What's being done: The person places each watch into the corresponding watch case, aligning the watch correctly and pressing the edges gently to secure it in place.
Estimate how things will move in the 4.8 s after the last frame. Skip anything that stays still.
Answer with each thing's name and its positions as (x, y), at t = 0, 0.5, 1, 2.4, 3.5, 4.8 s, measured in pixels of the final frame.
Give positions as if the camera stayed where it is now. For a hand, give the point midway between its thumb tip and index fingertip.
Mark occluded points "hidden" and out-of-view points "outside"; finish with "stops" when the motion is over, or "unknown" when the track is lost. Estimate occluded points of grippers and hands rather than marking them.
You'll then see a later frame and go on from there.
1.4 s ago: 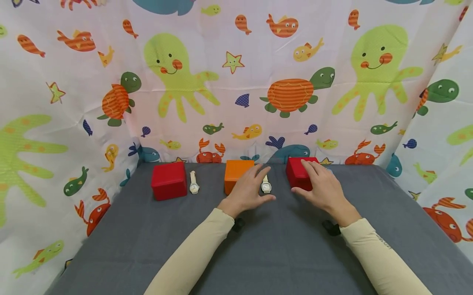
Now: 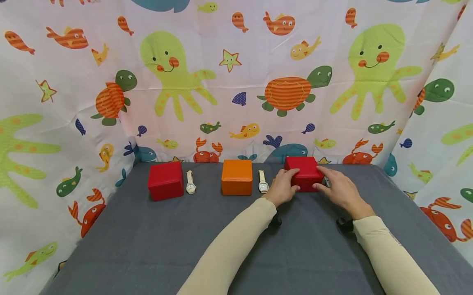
red watch case: (304, 174) (304, 172) (303, 173) (297, 186) (295, 185) (294, 185)
left hand: (300, 178) (297, 173) (297, 175) (288, 187) (284, 187) (282, 185)
right hand: (316, 176) (316, 175) (316, 177) (309, 191) (303, 188) (301, 190)

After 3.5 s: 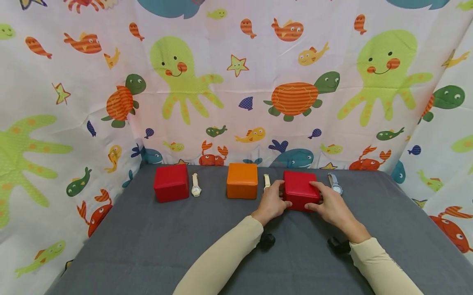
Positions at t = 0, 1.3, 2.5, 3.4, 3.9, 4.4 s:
right hand: (309, 193) (306, 195) (310, 188) (311, 165) (311, 157) (311, 155)

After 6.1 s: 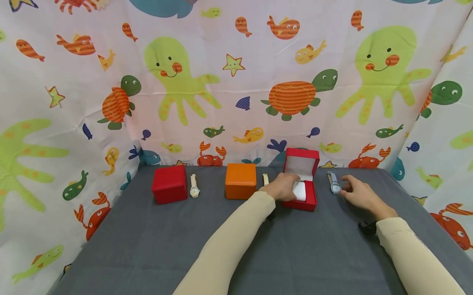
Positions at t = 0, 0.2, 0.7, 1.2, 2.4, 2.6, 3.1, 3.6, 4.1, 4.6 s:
white watch cushion: (300, 191) (300, 191) (300, 190) (300, 189) (300, 192) (300, 192) (302, 200) (300, 201) (297, 198) (293, 195)
blue-gray watch: (335, 187) (335, 187) (333, 187) (332, 188) (330, 186) (327, 187) (315, 193) (309, 195) (306, 197) (301, 194)
left hand: (300, 188) (300, 189) (301, 189) (301, 187) (299, 190) (299, 190) (301, 197) (300, 198) (297, 195) (292, 191)
right hand: (339, 185) (337, 185) (335, 185) (334, 186) (333, 184) (330, 185) (317, 189) (310, 191) (307, 192) (302, 193)

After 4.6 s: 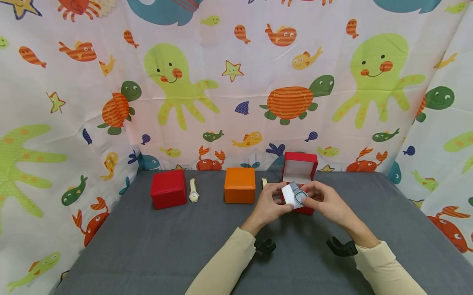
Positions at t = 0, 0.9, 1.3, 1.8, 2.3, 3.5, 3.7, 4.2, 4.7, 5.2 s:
blue-gray watch: (300, 196) (299, 189) (299, 186) (295, 188) (300, 200) (296, 206) (296, 206) (295, 203) stops
right hand: (301, 194) (301, 191) (302, 189) (302, 192) (302, 195) (298, 200) (297, 200) (296, 204) (298, 199) (297, 199)

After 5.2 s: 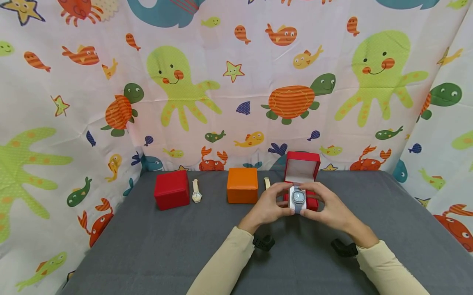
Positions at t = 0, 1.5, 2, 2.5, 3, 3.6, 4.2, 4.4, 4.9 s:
white watch cushion: (297, 200) (301, 191) (301, 192) stops
blue-gray watch: (299, 197) (302, 188) (301, 189) (301, 190) stops
right hand: (300, 198) (304, 190) (304, 191) (303, 192) (312, 179) (311, 159) (310, 161) (311, 164) (311, 178)

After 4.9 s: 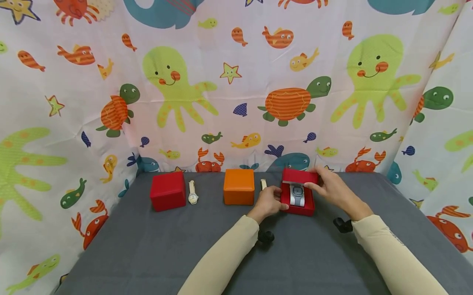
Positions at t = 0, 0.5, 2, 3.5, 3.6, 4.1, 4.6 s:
red watch case: (299, 192) (299, 193) (300, 193) (308, 179) stops
left hand: (286, 197) (286, 198) (287, 192) (298, 180) (297, 181) (281, 193) (248, 189)
right hand: (307, 180) (306, 193) (313, 193) (323, 178) (324, 177) (312, 185) (280, 188)

